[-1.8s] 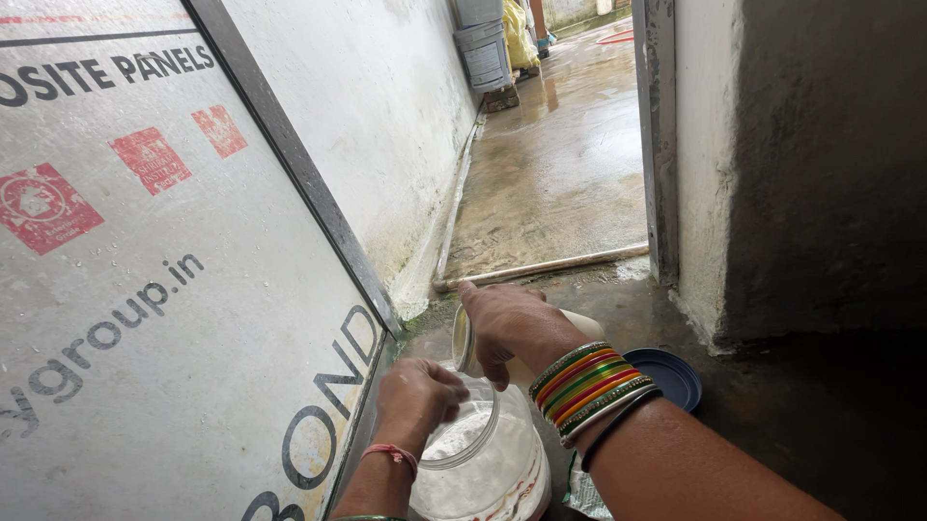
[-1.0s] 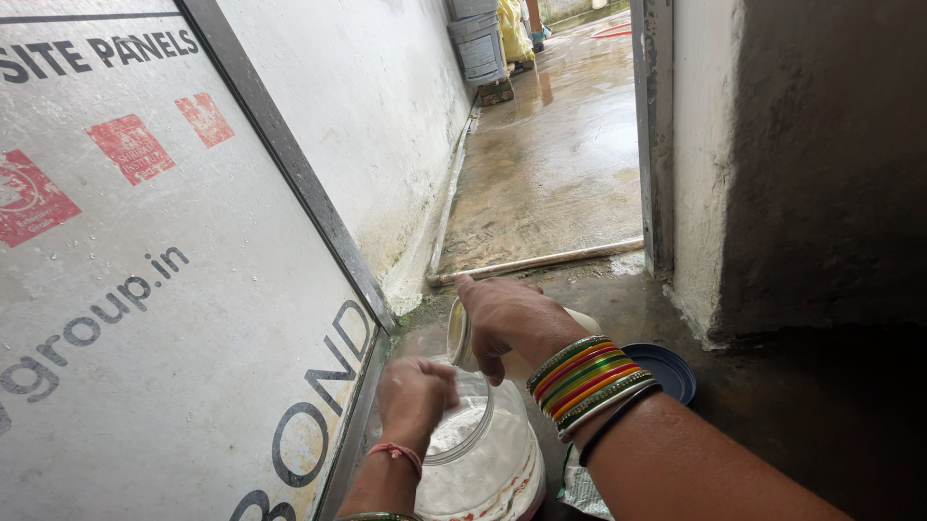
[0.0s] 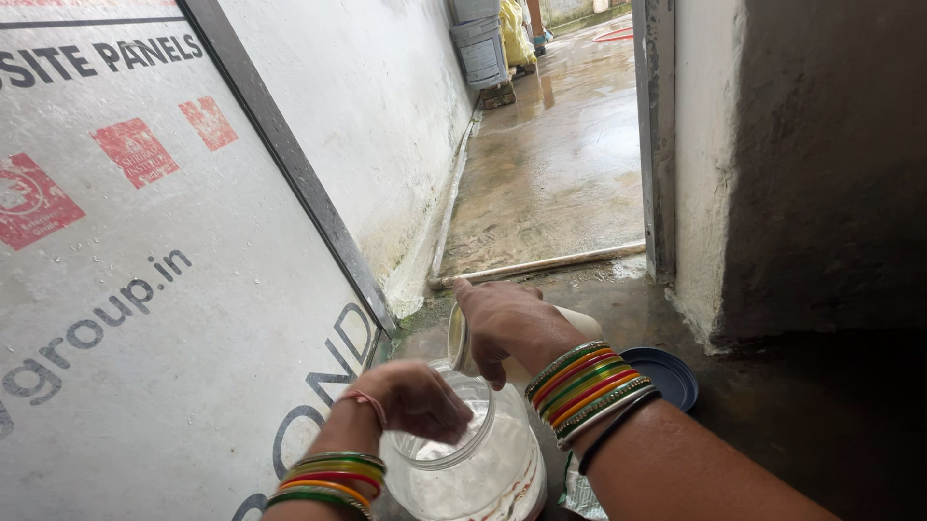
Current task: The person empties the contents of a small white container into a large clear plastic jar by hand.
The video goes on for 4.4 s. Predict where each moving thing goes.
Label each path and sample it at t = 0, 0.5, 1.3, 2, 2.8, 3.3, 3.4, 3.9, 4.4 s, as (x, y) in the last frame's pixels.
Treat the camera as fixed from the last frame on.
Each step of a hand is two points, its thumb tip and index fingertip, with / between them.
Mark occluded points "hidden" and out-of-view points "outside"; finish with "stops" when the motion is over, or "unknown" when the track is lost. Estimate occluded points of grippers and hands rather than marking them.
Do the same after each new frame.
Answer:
left hand: (463, 410)/(470, 414) (437, 328)/(449, 317) (477, 498)/(473, 503) (427, 359)/(434, 352) (427, 356)/(445, 371) (494, 462)/(491, 477) (491, 474)/(487, 486) (475, 438)/(474, 434) (453, 344)/(465, 337)

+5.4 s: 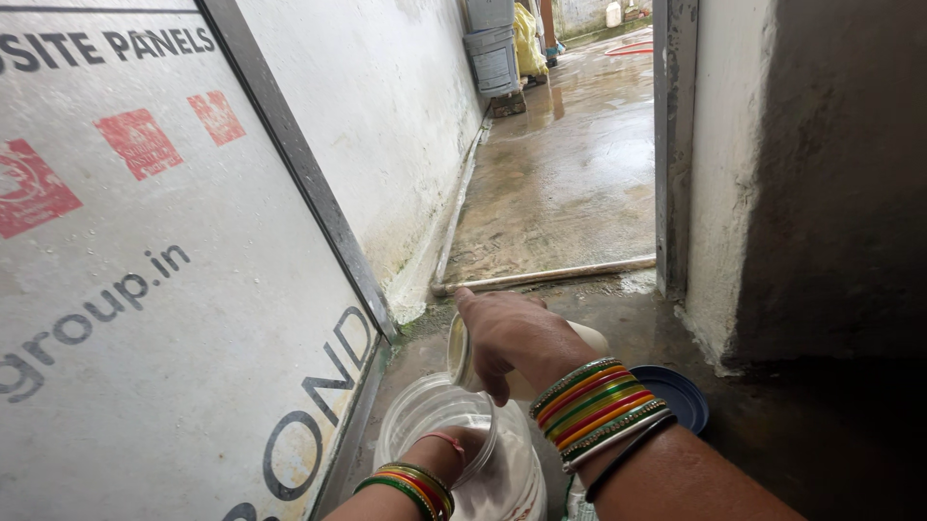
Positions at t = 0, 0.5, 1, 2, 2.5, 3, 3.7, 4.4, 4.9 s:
left hand: (485, 470)/(484, 484) (477, 489)/(477, 500) (474, 496)/(476, 503) (442, 374)/(445, 369) (453, 358)/(458, 349) (475, 440)/(473, 449) (476, 482)/(471, 478) (471, 479)/(468, 471) (473, 488)/(470, 483)

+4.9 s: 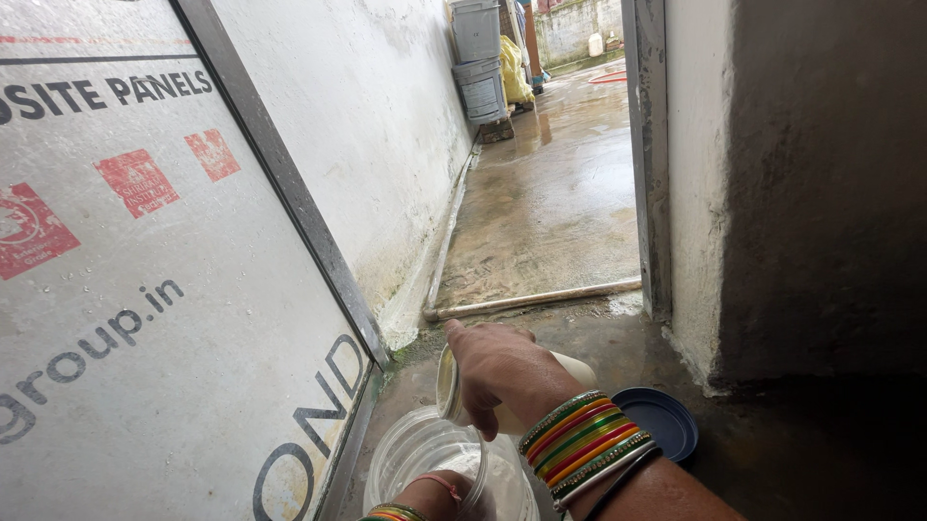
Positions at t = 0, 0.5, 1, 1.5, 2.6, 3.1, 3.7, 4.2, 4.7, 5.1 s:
left hand: (469, 519)/(467, 514) outside/(473, 519) (441, 437)/(443, 433) (449, 383)/(460, 379) (480, 514)/(474, 513) (482, 496)/(476, 490) (444, 415)/(448, 411) (435, 403)/(441, 395) (440, 403)/(443, 402) (439, 427)/(436, 420)

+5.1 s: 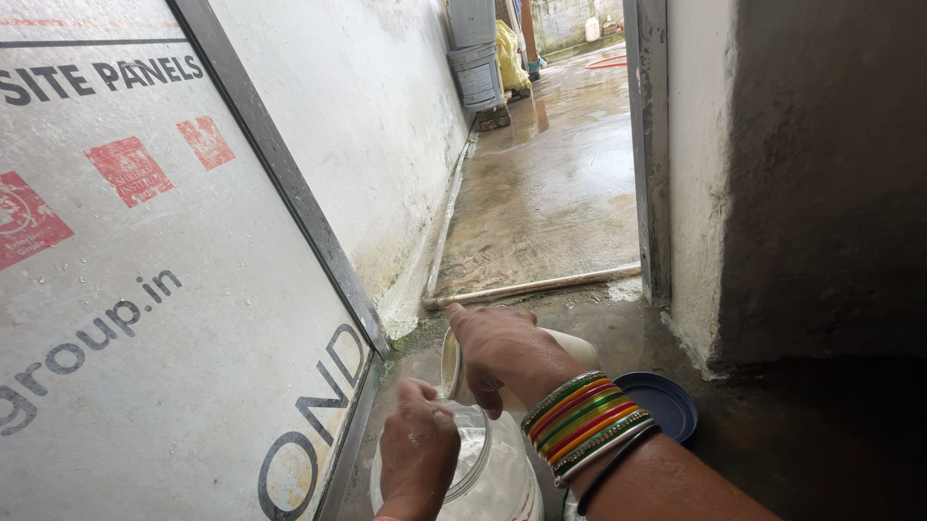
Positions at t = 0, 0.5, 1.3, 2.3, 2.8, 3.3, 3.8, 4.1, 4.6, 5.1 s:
left hand: (439, 415)/(435, 407) (470, 496)/(467, 497) (464, 502)/(467, 500) (442, 370)/(447, 361) (447, 429)/(451, 445) (469, 486)/(463, 494) (470, 493)/(466, 495) (470, 497)/(468, 496) (441, 417)/(445, 414) (432, 382)/(450, 379)

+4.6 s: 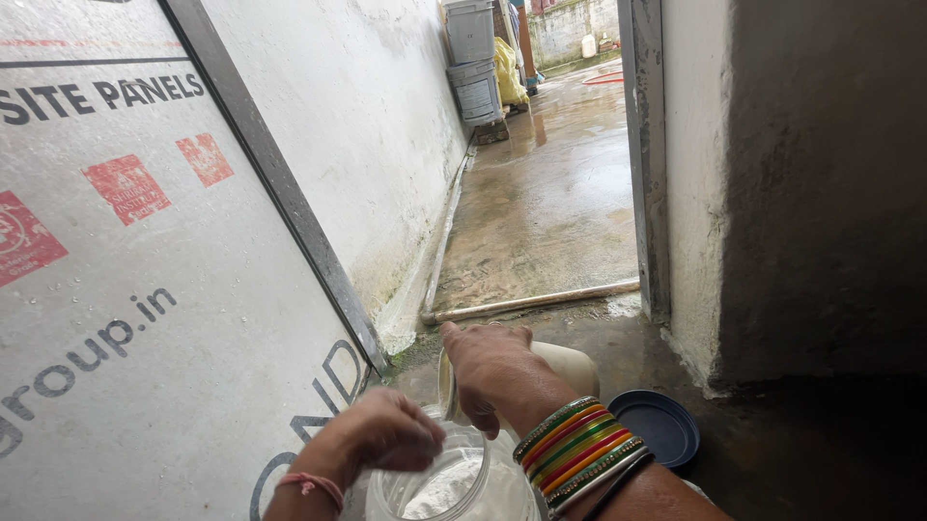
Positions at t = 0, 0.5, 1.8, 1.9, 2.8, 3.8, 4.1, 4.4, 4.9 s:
left hand: (437, 438)/(442, 436) (428, 403)/(447, 400) (468, 511)/(474, 513) (469, 515)/(475, 516) (477, 504)/(484, 500) (460, 384)/(458, 377) (453, 380)/(457, 377) (451, 385)/(450, 379) (461, 475)/(464, 476)

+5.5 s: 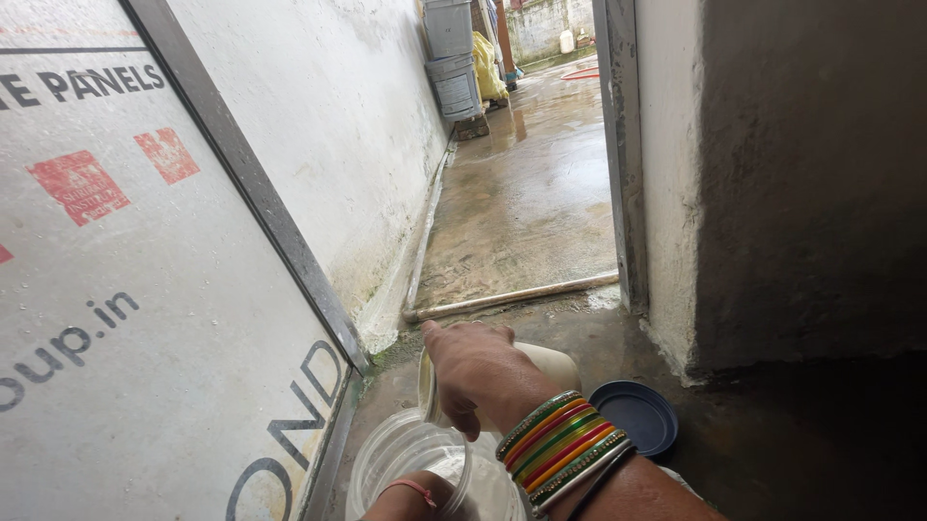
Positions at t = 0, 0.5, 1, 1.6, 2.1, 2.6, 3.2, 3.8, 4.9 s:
left hand: (459, 512)/(460, 511) (464, 514)/(466, 510) (417, 442)/(421, 438) (426, 392)/(435, 390) (420, 438)/(421, 434) (464, 513)/(455, 519) (467, 511)/(473, 518) (402, 403)/(407, 395) (412, 398)/(417, 381)

